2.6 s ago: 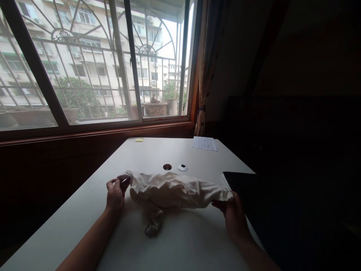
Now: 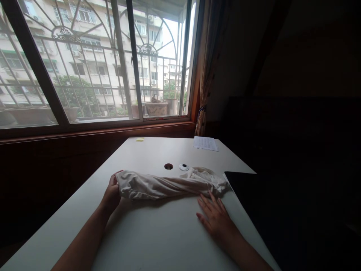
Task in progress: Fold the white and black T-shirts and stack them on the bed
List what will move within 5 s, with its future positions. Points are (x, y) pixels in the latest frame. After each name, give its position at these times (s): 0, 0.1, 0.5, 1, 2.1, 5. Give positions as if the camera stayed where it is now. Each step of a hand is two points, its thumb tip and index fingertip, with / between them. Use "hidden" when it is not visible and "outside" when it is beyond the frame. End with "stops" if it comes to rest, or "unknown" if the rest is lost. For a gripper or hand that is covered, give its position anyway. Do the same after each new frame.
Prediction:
white T-shirt: (169, 185) (170, 185) (173, 187) (157, 191) (173, 199) (162, 197)
left hand: (129, 184)/(125, 174) (132, 186)/(126, 172) (135, 187)/(136, 185) (129, 164)/(130, 168) (126, 138)/(126, 140) unknown
right hand: (198, 214)/(196, 200) (198, 214)/(197, 199) (196, 218)/(189, 207) (177, 191)/(184, 173) (205, 151)/(202, 152) (181, 223)/(175, 224)

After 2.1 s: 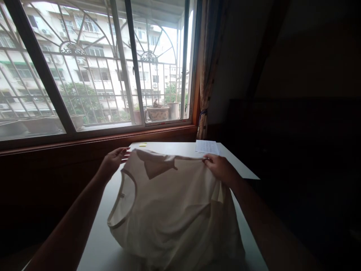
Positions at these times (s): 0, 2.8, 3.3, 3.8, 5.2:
white T-shirt: (175, 207) (164, 204) (167, 212) (168, 219) (169, 219)
right hand: (204, 160)/(201, 160) (183, 231)/(177, 232) (210, 231)/(207, 229) (214, 240)/(209, 247) (213, 232)/(213, 240)

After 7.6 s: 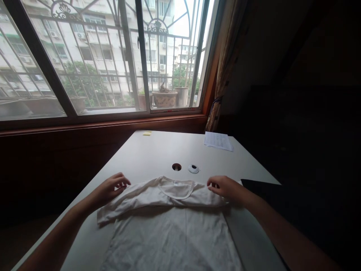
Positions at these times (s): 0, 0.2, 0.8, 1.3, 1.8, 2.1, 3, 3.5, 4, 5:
white T-shirt: (172, 222) (173, 222) (172, 207) (172, 198) (172, 199) (171, 203) (170, 223) (171, 221) (171, 216) (170, 213)
left hand: (126, 187)/(130, 188) (147, 186)/(150, 181) (144, 163)/(144, 163) (146, 154)/(146, 155) (158, 173)/(157, 167) (154, 178)/(154, 168) (131, 198)/(135, 187) (115, 192)/(111, 195) (114, 178)/(119, 171) (157, 178)/(158, 178)
right hand: (210, 189)/(208, 189) (199, 191)/(196, 183) (204, 167)/(203, 169) (199, 156)/(198, 155) (189, 171)/(188, 166) (190, 179)/(191, 170) (210, 199)/(208, 190) (231, 198)/(232, 197) (230, 183)/(227, 178) (186, 183)/(183, 181)

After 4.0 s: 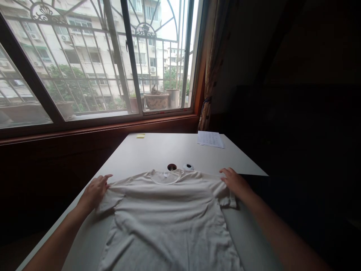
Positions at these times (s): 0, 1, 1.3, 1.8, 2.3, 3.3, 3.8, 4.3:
white T-shirt: (168, 217) (168, 214) (167, 213) (168, 211) (168, 210) (170, 209) (174, 208) (177, 208)
left hand: (107, 184)/(112, 177) (152, 180)/(153, 180) (149, 177)/(153, 179) (147, 176)/(150, 174) (151, 173)/(153, 165) (149, 167)/(148, 161) (179, 175)/(184, 170) (178, 173)/(182, 166)
right hand: (223, 178)/(220, 174) (181, 182)/(179, 181) (183, 180)/(179, 178) (185, 175)/(182, 174) (184, 174)/(181, 173) (194, 168)/(191, 166) (186, 179)/(182, 171) (198, 182)/(196, 173)

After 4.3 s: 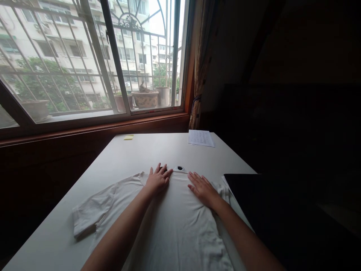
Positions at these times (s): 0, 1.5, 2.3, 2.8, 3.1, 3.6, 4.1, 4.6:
white T-shirt: (168, 217) (159, 223) (153, 225) (155, 223) (156, 220) stops
left hand: (168, 178)/(173, 170) (109, 189)/(110, 179) (82, 193)/(87, 189) (137, 190)/(136, 178) (135, 188)/(134, 176) stops
right hand: (189, 186)/(187, 176) (195, 183)/(193, 173) (160, 193)/(161, 179) (168, 184)/(169, 173) (168, 184)/(169, 172) (170, 182)/(171, 170) (190, 176)/(188, 168) (195, 184)/(195, 175)

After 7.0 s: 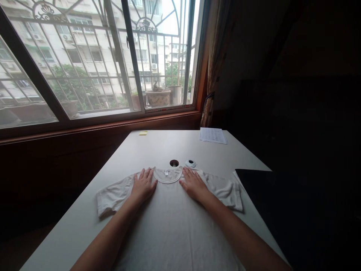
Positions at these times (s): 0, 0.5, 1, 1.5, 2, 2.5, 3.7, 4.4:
white T-shirt: (169, 215) (169, 207) (169, 201) (169, 197) (170, 198) (171, 205) (162, 195) (162, 199)
left hand: (155, 180)/(153, 170) (157, 173)/(154, 163) (157, 168)/(154, 159) (155, 164)/(153, 156) (155, 163)/(153, 156) (154, 193)/(153, 179) (147, 173)/(145, 164) (116, 233)/(125, 216)
right hand: (181, 181)/(183, 170) (180, 175)/(182, 164) (179, 168)/(182, 159) (181, 164)/(183, 157) (182, 163)/(186, 155) unknown

